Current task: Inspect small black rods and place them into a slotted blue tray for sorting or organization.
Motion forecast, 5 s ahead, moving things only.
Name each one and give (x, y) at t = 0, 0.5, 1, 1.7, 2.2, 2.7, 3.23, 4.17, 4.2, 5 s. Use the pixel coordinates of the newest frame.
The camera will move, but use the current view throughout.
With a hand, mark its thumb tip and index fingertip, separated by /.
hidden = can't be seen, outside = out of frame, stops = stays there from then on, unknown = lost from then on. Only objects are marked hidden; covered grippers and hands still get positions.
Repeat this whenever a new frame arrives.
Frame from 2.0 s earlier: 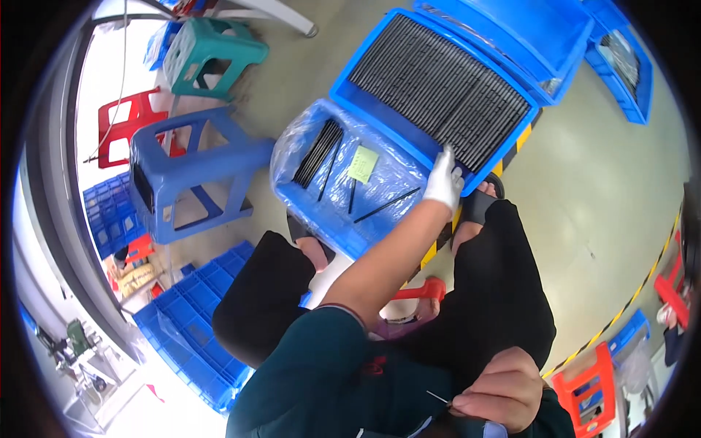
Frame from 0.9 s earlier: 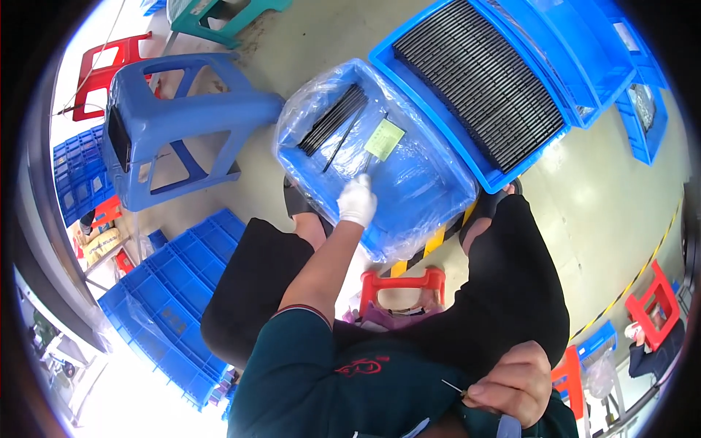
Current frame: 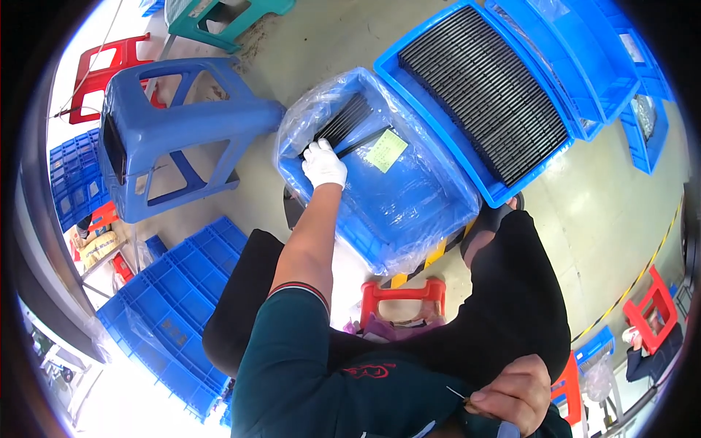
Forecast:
bundle of thin black rods: (342, 129) (351, 133) (338, 130) (346, 193) (355, 215) (376, 392) (365, 395) (388, 393) (386, 394) (379, 372)
small metal needle tool: (463, 397) (461, 396) (467, 404) (483, 423) (483, 400) hidden hidden hidden hidden hidden
left hand: (331, 158)/(322, 144) (340, 160)/(336, 150) (337, 155)/(335, 151) (340, 202)/(334, 195) (358, 215)/(350, 214) (384, 365)/(403, 347) (365, 350)/(394, 346) (400, 352)/(437, 309) (399, 353)/(436, 312) (399, 345)/(418, 337)
right hand: (466, 406)/(487, 396) (465, 405)/(483, 395) (474, 405)/(494, 396) (490, 427)/(493, 420) (489, 396)/(501, 398) (458, 362)/(461, 334) (314, 339)/(307, 318) (333, 300)/(315, 269) (332, 303)/(315, 276) (384, 274)/(389, 251)

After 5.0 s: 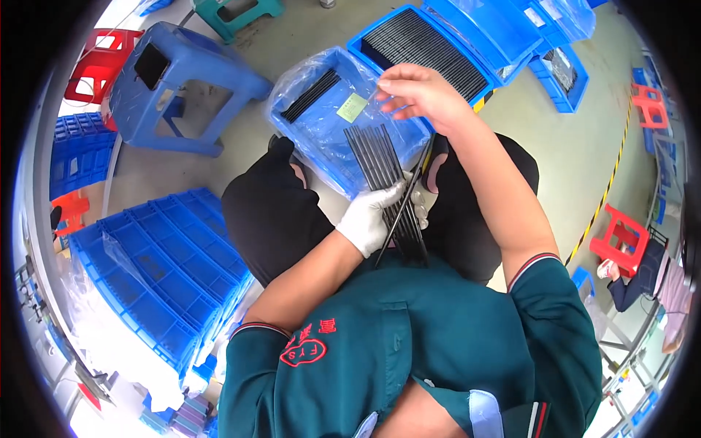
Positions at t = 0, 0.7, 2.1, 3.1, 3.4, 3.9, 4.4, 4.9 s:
bundle of thin black rods: (388, 194) (404, 186) (391, 132) (326, 57) (340, 74) (381, 139) (388, 150) (390, 153)
small metal needle tool: hidden hidden (385, 15) (416, 23) (425, 26) (382, 45) hidden hidden
left hand: (397, 181)/(410, 177) (384, 143)/(432, 170) (391, 99)/(417, 100) (312, 37)/(313, 20) (333, 52)/(348, 30) (382, 125)/(410, 110) (405, 161)/(426, 130) (404, 165)/(426, 133)
right hand: (381, 86)/(380, 89) (361, 89)/(363, 78) (401, 14)/(391, 15) (408, 37)/(398, 38) (440, 24)/(430, 20) (394, 44)/(385, 41) (367, 83)/(361, 67) (369, 88)/(362, 70)

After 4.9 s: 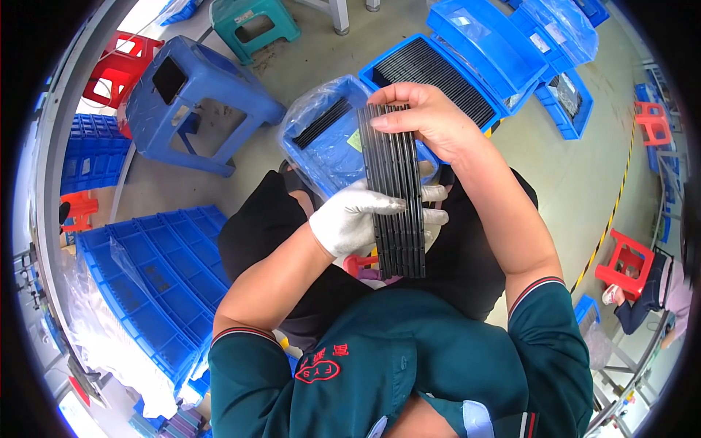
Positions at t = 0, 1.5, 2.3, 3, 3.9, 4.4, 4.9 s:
bundle of thin black rods: (394, 189) (397, 196) (391, 184) (389, 183) (386, 183) (383, 183) (383, 175)
left hand: (406, 203)/(430, 169) (403, 210)/(432, 175) (400, 197)/(421, 161) (398, 197)/(419, 161) (398, 193)/(417, 160) (396, 187)/(414, 163) (394, 180)/(412, 151)
right hand: (376, 124)/(370, 105) (367, 123)/(358, 104) (378, 121)/(371, 104) (382, 121)/(374, 103) (387, 119)/(377, 101) (384, 117)/(379, 100) (390, 95)/(386, 81)

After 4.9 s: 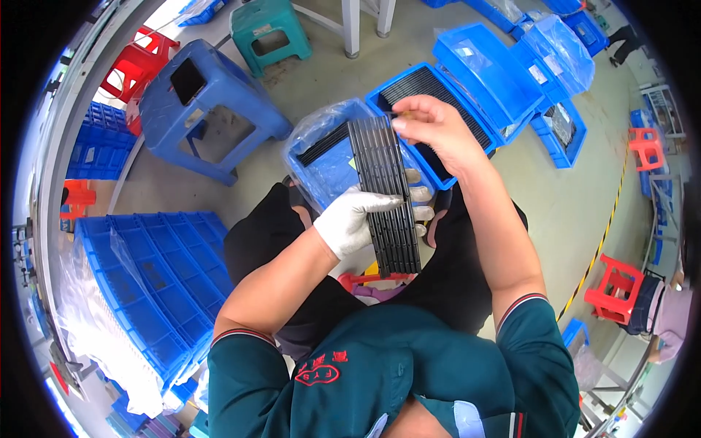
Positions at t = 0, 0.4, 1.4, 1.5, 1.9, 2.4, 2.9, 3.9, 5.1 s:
bundle of thin black rods: (387, 195) (375, 177) (379, 173) stops
small metal needle tool: (396, 114) (402, 139) (399, 143) (396, 148) (396, 145) (393, 146) (389, 146) stops
left hand: (397, 199)/(413, 175) (387, 170)/(400, 151) (392, 167)/(403, 152) (392, 169)/(402, 156) (397, 170)/(407, 158) (394, 167)/(404, 159) (393, 167)/(400, 158) stops
right hand: (399, 123)/(395, 109) (408, 139)/(402, 128) (408, 146)/(401, 136) (404, 150)/(400, 139) (403, 149)/(398, 138) (401, 148)/(395, 139) (394, 149)/(391, 142) stops

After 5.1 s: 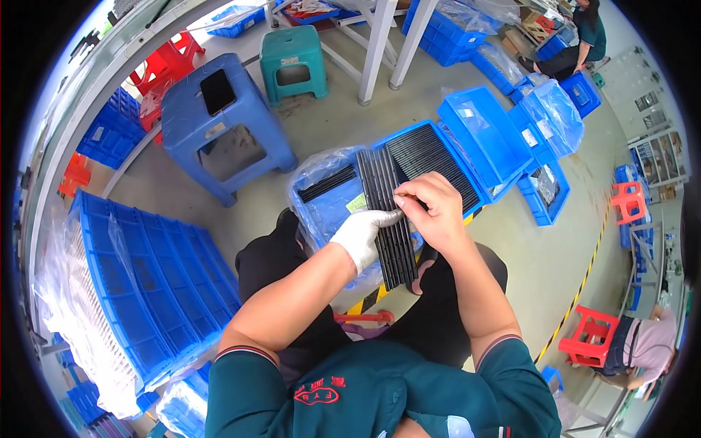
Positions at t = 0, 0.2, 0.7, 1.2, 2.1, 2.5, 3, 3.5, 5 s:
left hand: (395, 213)/(401, 206) (398, 210)/(404, 204) (380, 216)/(387, 207) (401, 209)/(406, 195) (395, 213)/(401, 206) (404, 207)/(413, 203) (404, 211)/(415, 202) (403, 208)/(415, 202) (401, 204)/(410, 199)
right hand: (402, 199)/(403, 193) (407, 198)/(408, 192) (390, 211)/(393, 203) (411, 192)/(415, 186) (394, 208)/(394, 200) (411, 199)/(410, 192) (406, 201)/(404, 191) (407, 201)/(408, 191) (393, 209)/(392, 202)

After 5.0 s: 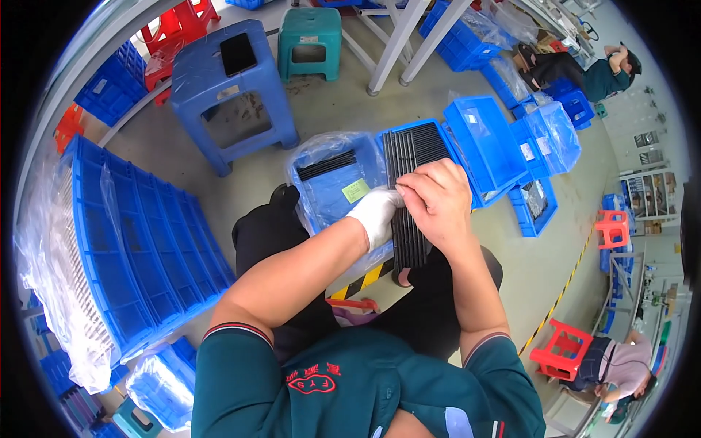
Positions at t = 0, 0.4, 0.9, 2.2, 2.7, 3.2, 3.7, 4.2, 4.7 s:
bundle of thin black rods: (405, 198) (407, 192) (403, 190) (373, 173) stops
small metal needle tool: hidden hidden (411, 163) (406, 180) (400, 185) (399, 182) (397, 183) (394, 189) (396, 181)
left hand: (408, 188)/(416, 185) (411, 186)/(417, 181) (408, 180)/(417, 176) (385, 160)/(391, 150) stops
right hand: (405, 190)/(407, 183) (403, 184)/(404, 177) (415, 171)/(419, 164) (412, 185)/(416, 180) (408, 189)/(409, 184) (405, 187)/(409, 181) stops

